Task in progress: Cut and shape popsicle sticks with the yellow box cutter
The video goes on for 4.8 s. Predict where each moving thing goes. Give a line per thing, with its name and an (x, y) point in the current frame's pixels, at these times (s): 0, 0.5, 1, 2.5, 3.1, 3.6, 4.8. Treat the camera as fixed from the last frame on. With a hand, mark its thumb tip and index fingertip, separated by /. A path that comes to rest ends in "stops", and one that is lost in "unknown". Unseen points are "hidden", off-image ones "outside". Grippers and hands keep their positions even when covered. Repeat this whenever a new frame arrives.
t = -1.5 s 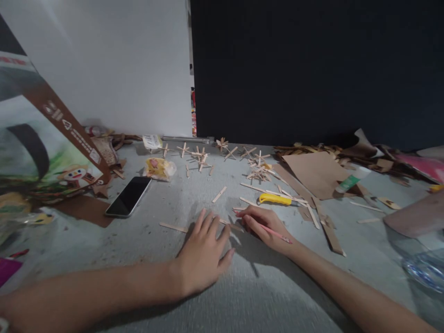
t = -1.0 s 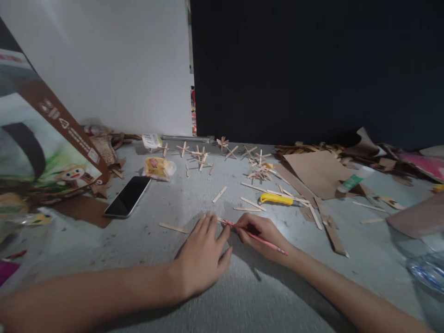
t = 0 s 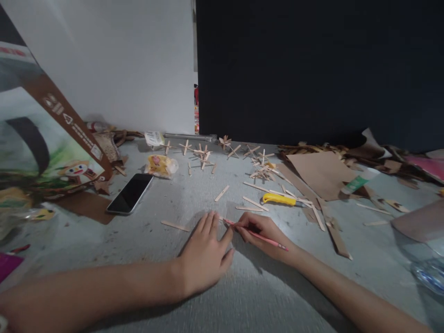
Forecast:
red pencil: (257, 235) (256, 235) (256, 233) (256, 234) (281, 231) (271, 233) (266, 237)
wooden popsicle stick: (227, 222) (227, 221) (227, 220) (227, 220) (234, 237) (227, 229) (228, 228)
left hand: (233, 250)/(230, 228) (232, 249)/(231, 228) (233, 249)/(232, 228) (233, 250)/(232, 228) (232, 242)/(239, 239) (232, 236)/(226, 208) (226, 233)/(226, 208)
right hand: (236, 226)/(242, 235) (236, 226)/(241, 234) (236, 225)/(241, 234) (236, 224)/(242, 233) (263, 207)/(245, 206) (241, 224)/(244, 236) (234, 231)/(239, 237)

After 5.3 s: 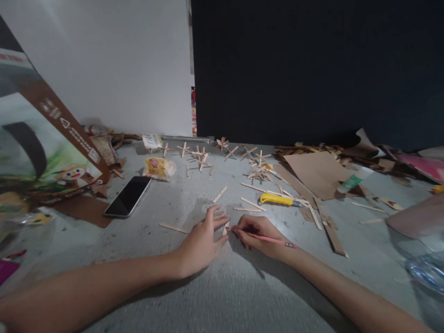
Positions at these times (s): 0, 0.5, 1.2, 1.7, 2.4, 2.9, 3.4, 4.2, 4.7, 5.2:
red pencil: (264, 238) (262, 239) (262, 239) (270, 231) (270, 233) (270, 233) (263, 232) (250, 240) stops
yellow box cutter: (277, 200) (277, 200) (277, 200) (277, 200) (277, 200) (277, 200) (277, 200) (275, 200) (270, 193) (276, 186)
wooden popsicle stick: (226, 228) (226, 229) (225, 228) (225, 226) (234, 234) (233, 234) (231, 232) (212, 202) (217, 203) (226, 221)
left hand: (224, 235)/(223, 210) (224, 234)/(224, 209) (224, 235)/(222, 210) (222, 236)/(221, 209) (230, 243)/(225, 245) (230, 239)/(227, 242) (226, 236)/(224, 240) (209, 208)/(212, 209) (213, 209)/(216, 210) (219, 217)/(220, 222)
right hand: (231, 234)/(238, 238) (231, 236)/(238, 239) (230, 236)/(239, 240) (239, 216)/(241, 222) (241, 215)/(244, 223) (242, 215)/(244, 222) (246, 215)/(242, 214) (276, 202)/(269, 190) (282, 201)/(274, 195) (277, 196)/(273, 183)

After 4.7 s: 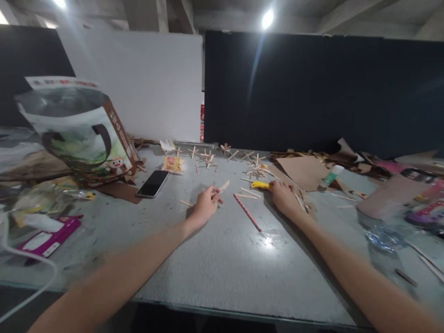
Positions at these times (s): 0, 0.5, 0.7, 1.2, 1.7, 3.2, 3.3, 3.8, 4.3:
yellow box cutter: (265, 186) (269, 177) (273, 176) (273, 179) (267, 188) (256, 199) (257, 199) (258, 198) (262, 196)
wooden popsicle stick: (222, 189) (229, 203) (229, 204) (230, 205) (228, 205) (227, 204) (226, 206) (222, 207) (224, 203)
left hand: (219, 193)/(221, 194) (223, 200)/(224, 204) (225, 201)/(225, 205) (226, 202)/(225, 204) (225, 202)/(225, 205) (219, 203)/(221, 208) (220, 205)/(222, 209) (216, 204)/(223, 206) (220, 197)/(227, 197)
right hand: (275, 191)/(269, 187) (269, 184)/(266, 175) (271, 183)/(268, 175) (266, 181)/(265, 177) (258, 185)/(259, 189) (241, 194)/(238, 198) (241, 194)/(239, 198) (242, 191)/(239, 199) (246, 189)/(243, 197)

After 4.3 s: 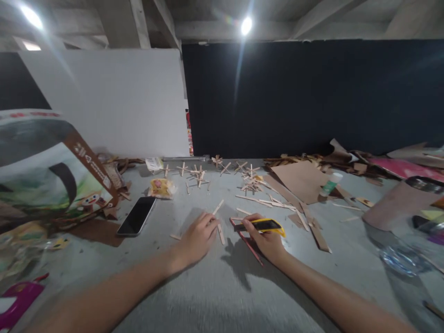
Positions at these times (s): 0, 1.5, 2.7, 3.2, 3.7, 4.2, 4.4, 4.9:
yellow box cutter: (263, 226) (250, 219) (249, 221) (249, 221) (250, 223) (245, 222) (246, 221) (253, 223)
wooden popsicle stick: (221, 234) (226, 226) (227, 228) (227, 228) (227, 228) (225, 224) (224, 223) (221, 213)
left hand: (216, 227)/(224, 226) (216, 239)/(230, 230) (217, 238)/(231, 230) (217, 239)/(229, 231) (217, 239)/(229, 231) (215, 239)/(232, 230) (215, 238)/(230, 230) (210, 228)/(219, 223)
right hand: (244, 220)/(242, 225) (234, 215)/(230, 219) (233, 214)/(231, 222) (233, 216)/(229, 223) (234, 218)/(229, 224) (226, 220)/(229, 225) (228, 217)/(229, 224) (236, 215)/(231, 216)

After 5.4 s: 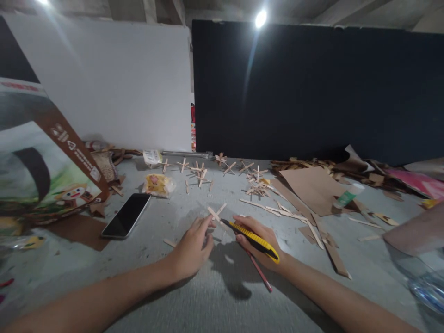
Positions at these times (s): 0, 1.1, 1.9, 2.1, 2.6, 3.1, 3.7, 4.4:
yellow box cutter: (256, 240) (253, 260) (253, 261) (253, 261) (251, 260) (248, 260) (242, 275) (235, 241)
wooden popsicle stick: (216, 216) (215, 228) (214, 226) (213, 227) (213, 227) (213, 226) (213, 226) (211, 222)
left hand: (209, 233)/(218, 219) (228, 245)/(223, 232) (224, 238)/(220, 230) (224, 239)/(220, 231) (223, 240)/(219, 231) (222, 240)/(219, 231) (223, 236)/(219, 227) (216, 232)/(219, 223)
right hand: (238, 236)/(230, 220) (234, 242)/(221, 235) (231, 248)/(219, 244) (229, 249)/(222, 249) (227, 250)/(220, 249) (224, 254)/(225, 253) (232, 251)/(224, 259) (232, 241)/(220, 226)

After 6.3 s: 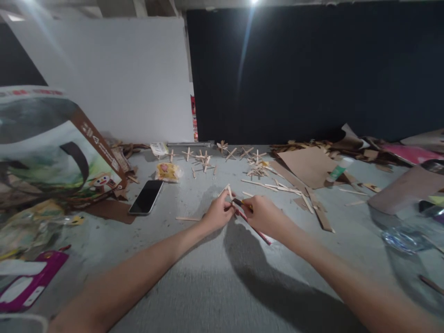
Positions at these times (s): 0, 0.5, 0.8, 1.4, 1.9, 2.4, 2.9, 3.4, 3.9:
right hand: (247, 209)/(249, 219) (242, 211)/(240, 212) (242, 215)/(240, 209) (241, 208)/(234, 204) (241, 210)/(232, 210) (238, 206)/(232, 209) stops

